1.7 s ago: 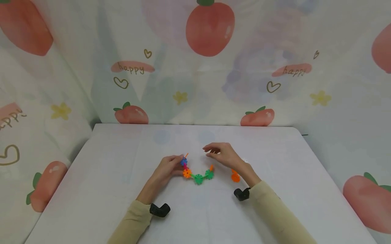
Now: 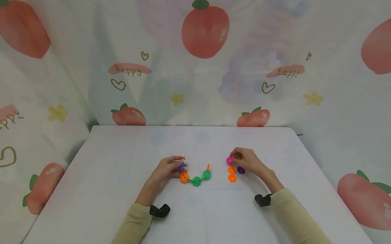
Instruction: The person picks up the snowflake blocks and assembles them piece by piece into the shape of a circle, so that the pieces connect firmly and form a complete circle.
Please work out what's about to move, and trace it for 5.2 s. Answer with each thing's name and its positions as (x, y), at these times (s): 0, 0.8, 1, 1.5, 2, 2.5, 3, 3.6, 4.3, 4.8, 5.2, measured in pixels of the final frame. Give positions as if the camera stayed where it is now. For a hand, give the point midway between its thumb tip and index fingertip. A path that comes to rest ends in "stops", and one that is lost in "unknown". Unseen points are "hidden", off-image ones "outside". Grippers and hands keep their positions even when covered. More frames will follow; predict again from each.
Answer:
orange snowflake block: (183, 159) (184, 159) (184, 159) (185, 160) (186, 162) (177, 156) (175, 157) (174, 162) (175, 163) stops
pink snowflake block: (230, 161) (205, 155) (199, 155) (188, 154) (188, 157) (178, 150) (175, 152) (173, 156) (175, 157) stops
purple snowflake block: (241, 170) (241, 170) (241, 170) (241, 170) (241, 170) (241, 170) (241, 170) (241, 170) (237, 168) (221, 160) (207, 157)
left hand: (191, 159) (192, 161) (192, 161) (193, 161) (193, 161) (186, 155) (183, 156) (180, 157) (181, 157) stops
right hand: (237, 159) (211, 154) (206, 154) (196, 153) (195, 156) (203, 148) (228, 157) (246, 165) (244, 167) (229, 159) (216, 156)

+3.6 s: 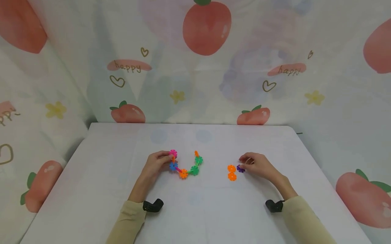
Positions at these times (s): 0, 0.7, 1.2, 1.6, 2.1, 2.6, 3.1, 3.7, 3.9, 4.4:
multicolored snowflake block chain: (189, 173) (191, 173) (192, 175) (192, 176) (193, 179) (194, 181) stops
orange snowflake block: (173, 160) (175, 162) (177, 163) (177, 163) (178, 165) (179, 167) stops
pink snowflake block: (173, 154) (175, 156) (177, 157) (177, 157) (179, 158) (180, 160) (182, 161) stops
purple snowflake block: (241, 168) (237, 166) (221, 159) (207, 155) (189, 154) stops
left hand: (180, 155) (181, 155) (182, 157) (182, 157) (184, 158) (186, 159) (188, 160) stops
right hand: (246, 163) (244, 165) (229, 158) (216, 154) (198, 154) (193, 155) stops

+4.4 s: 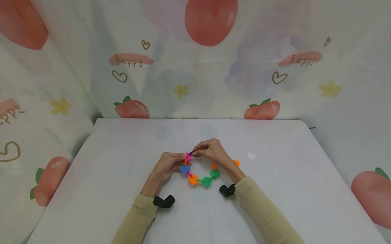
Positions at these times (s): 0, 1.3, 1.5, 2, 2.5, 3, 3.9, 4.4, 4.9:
purple snowflake block: (191, 153) (183, 150) (184, 151) (185, 151) (189, 151) (190, 152) (189, 153) stops
orange snowflake block: (236, 163) (235, 164) (235, 163) (227, 159) (211, 151) (199, 148) (194, 149) (192, 150) (187, 147)
right hand: (200, 152) (244, 162) (244, 163) (235, 159) (218, 150) (206, 147) (202, 148) (200, 148) (219, 150)

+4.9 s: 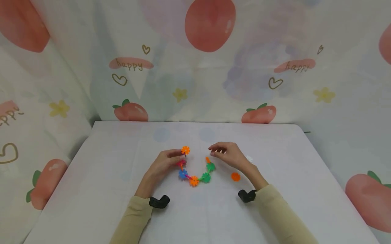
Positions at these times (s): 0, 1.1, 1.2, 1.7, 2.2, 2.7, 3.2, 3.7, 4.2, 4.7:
orange snowflake block: (236, 177) (235, 177) (235, 176) (225, 166) (208, 155) (194, 150) stops
right hand: (217, 152) (242, 176) (242, 176) (233, 166) (214, 153) (202, 150) stops

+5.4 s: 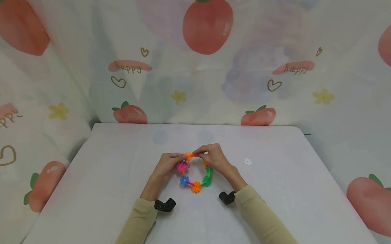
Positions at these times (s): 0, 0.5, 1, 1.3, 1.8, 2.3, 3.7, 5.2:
white snowflake block: (247, 161) (247, 161) (247, 161) (247, 161) (245, 161) (229, 160) (199, 156) (197, 156)
right hand: (201, 155) (213, 153) (245, 158) (254, 160) (251, 161) (235, 159) (206, 156) (211, 161)

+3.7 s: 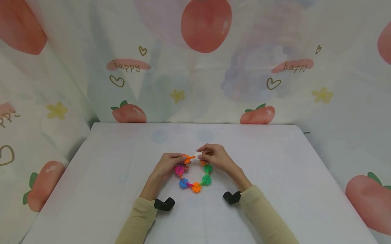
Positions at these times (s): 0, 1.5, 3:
multicolored snowflake block chain: (202, 184) (204, 181) (206, 171)
right hand: (205, 155) (211, 160) (207, 152)

